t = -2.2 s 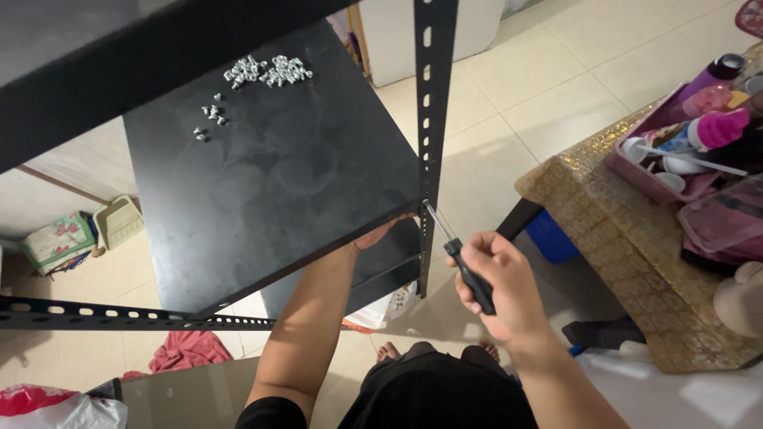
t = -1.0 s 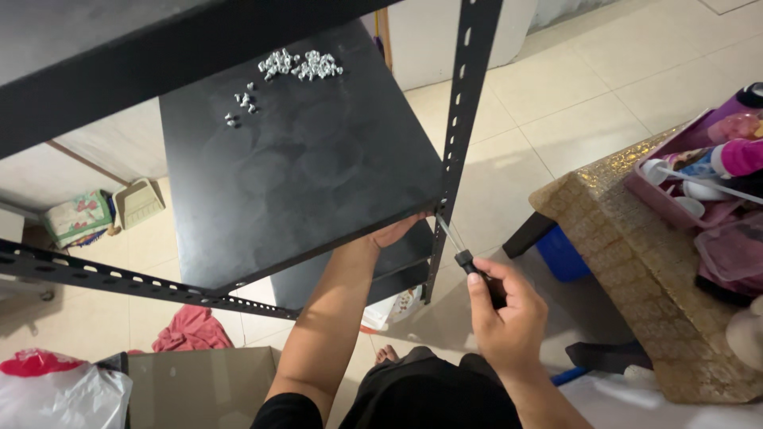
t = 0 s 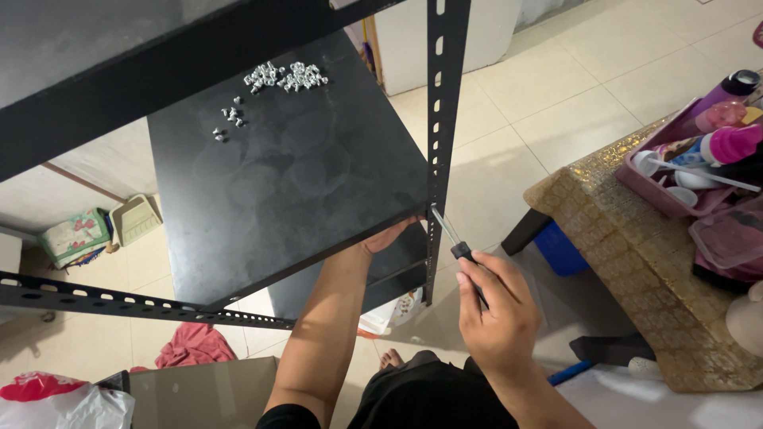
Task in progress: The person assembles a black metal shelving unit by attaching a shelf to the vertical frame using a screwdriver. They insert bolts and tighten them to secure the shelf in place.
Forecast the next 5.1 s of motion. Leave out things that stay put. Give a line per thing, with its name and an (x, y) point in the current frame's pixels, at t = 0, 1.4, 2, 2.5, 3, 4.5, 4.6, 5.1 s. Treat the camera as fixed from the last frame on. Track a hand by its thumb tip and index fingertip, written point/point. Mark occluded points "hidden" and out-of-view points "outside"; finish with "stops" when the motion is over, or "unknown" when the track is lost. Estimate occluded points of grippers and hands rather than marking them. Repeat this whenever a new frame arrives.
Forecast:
black-handled screwdriver: (463, 254) (464, 258) (461, 257) (462, 264) (454, 264) (452, 269) stops
left hand: (397, 184)/(414, 174) (404, 196)/(415, 176) (388, 187)/(405, 173) (391, 190)/(407, 176) (392, 190)/(408, 176) (421, 232)/(421, 213) (425, 251)/(422, 225) (406, 218)/(408, 203)
right hand: (462, 273)/(465, 261) (464, 277)/(465, 266) (469, 271)/(476, 255) (472, 263)/(469, 266) (457, 268)/(450, 259) (457, 275)/(449, 262) (459, 275)/(453, 263) (463, 260)/(450, 268)

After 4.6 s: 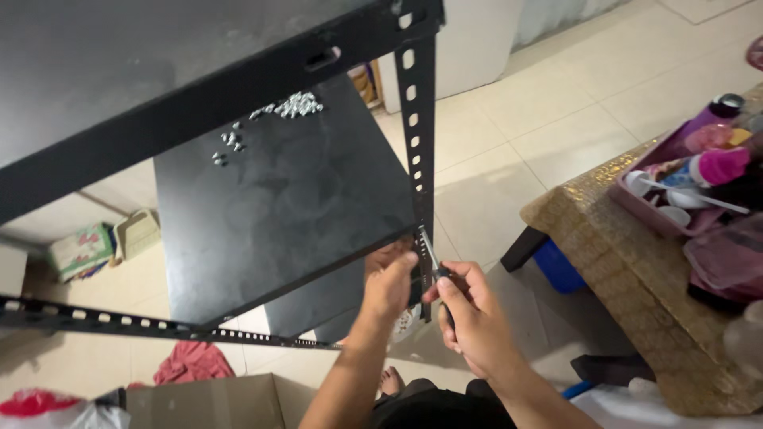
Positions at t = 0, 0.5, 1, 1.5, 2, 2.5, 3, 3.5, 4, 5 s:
black-handled screwdriver: (440, 274) (438, 275) (440, 268) (444, 296) (436, 291) (432, 286) (481, 261) (469, 250) (477, 245) (481, 246)
small silver bolt: hidden hidden hidden hidden hidden hidden hidden (432, 269) (438, 246) (437, 246)
left hand: (411, 257)/(407, 233) (392, 227)/(394, 213) (388, 220)/(400, 213) (219, 91)/(209, 79) (241, 103)/(239, 84) (266, 96)/(264, 68) (415, 263)/(412, 262) (430, 268)/(435, 265) (416, 246)/(422, 242) (412, 241)/(410, 234)
right hand: (443, 279)/(437, 268) (447, 264)/(435, 273) (451, 260)/(433, 271) (443, 301)/(431, 298) (428, 307)/(423, 295) (424, 299)/(422, 289) (440, 271)/(461, 273) (440, 269)/(460, 263) (442, 251)/(459, 254) (441, 249)/(463, 256)

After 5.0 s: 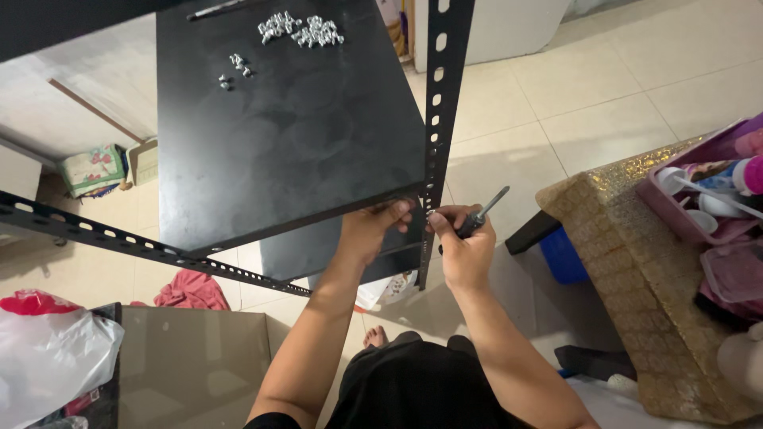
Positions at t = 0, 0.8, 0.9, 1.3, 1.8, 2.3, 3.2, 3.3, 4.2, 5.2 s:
left hand: (406, 205)/(405, 198) (420, 208)/(417, 203) (420, 203)/(408, 203) (421, 205)/(403, 200) (425, 206)/(421, 206) (424, 199)/(413, 196) (419, 209)/(406, 210) (418, 210)/(406, 210) (415, 214)/(422, 202) (400, 203)/(406, 196)

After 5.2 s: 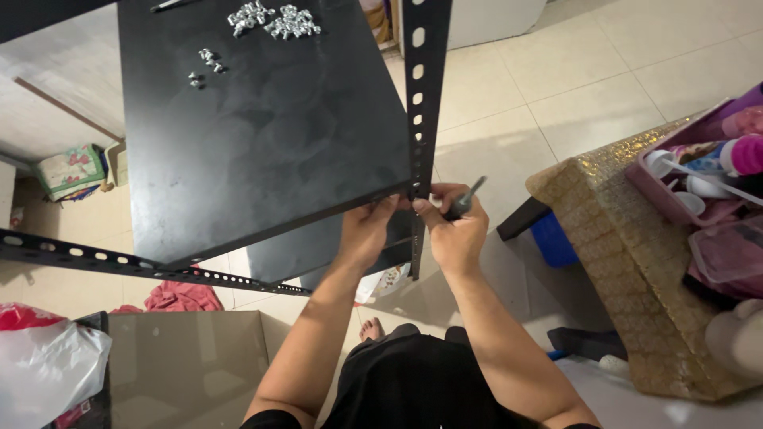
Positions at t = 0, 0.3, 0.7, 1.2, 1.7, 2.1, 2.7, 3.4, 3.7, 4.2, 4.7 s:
left hand: (393, 196)/(399, 189) (398, 198)/(400, 196) (400, 195)/(404, 193) (397, 186)/(406, 187) (399, 182)/(408, 189) (404, 188)/(413, 186) (402, 183)/(413, 183) (404, 173)/(413, 183) (386, 163)/(403, 174) (402, 193)/(408, 188) (393, 166)/(398, 172)

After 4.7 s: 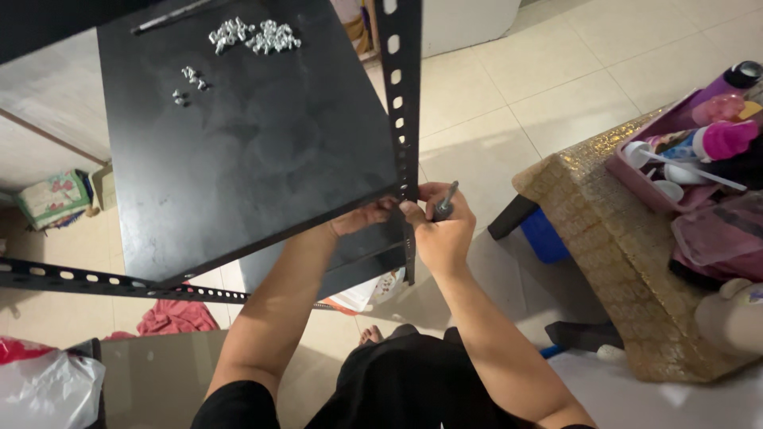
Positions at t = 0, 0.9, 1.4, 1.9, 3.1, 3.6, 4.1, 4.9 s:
black-handled screwdriver: (444, 209) (444, 206) (439, 193) (445, 187) stops
left hand: (379, 179)/(384, 184) (393, 199)/(398, 201) (373, 209)/(387, 207) (375, 210)/(387, 209) (375, 166)/(390, 177) (380, 169)/(393, 182) (375, 162)/(393, 191) (380, 186)/(383, 186)

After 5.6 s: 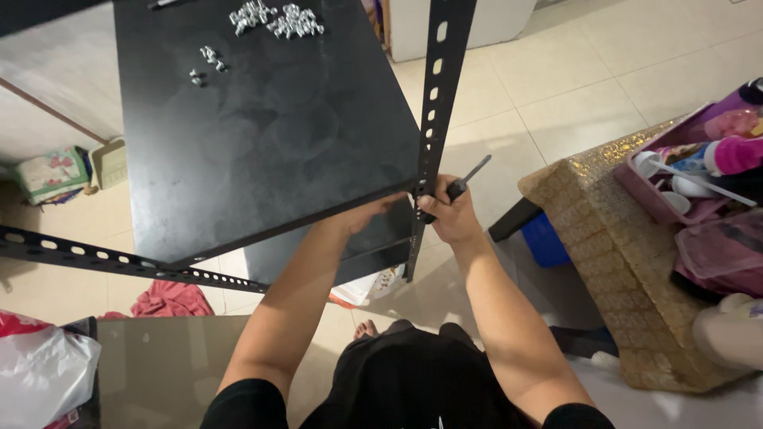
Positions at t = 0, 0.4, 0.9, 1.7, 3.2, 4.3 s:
black-handled screwdriver: (457, 187) (456, 188) (459, 190) (340, 215) hidden (424, 199)
left hand: (407, 192)/(396, 199) (410, 190)/(401, 194) (407, 193)/(401, 192) (26, 130)/(6, 144) (171, 237)/(171, 230) (362, 163)/(369, 166)
right hand: (420, 202)/(447, 205) (418, 200)/(446, 204) (421, 201)/(448, 205) (306, 201)/(325, 204) (283, 87)/(272, 69) (380, 186)/(392, 190)

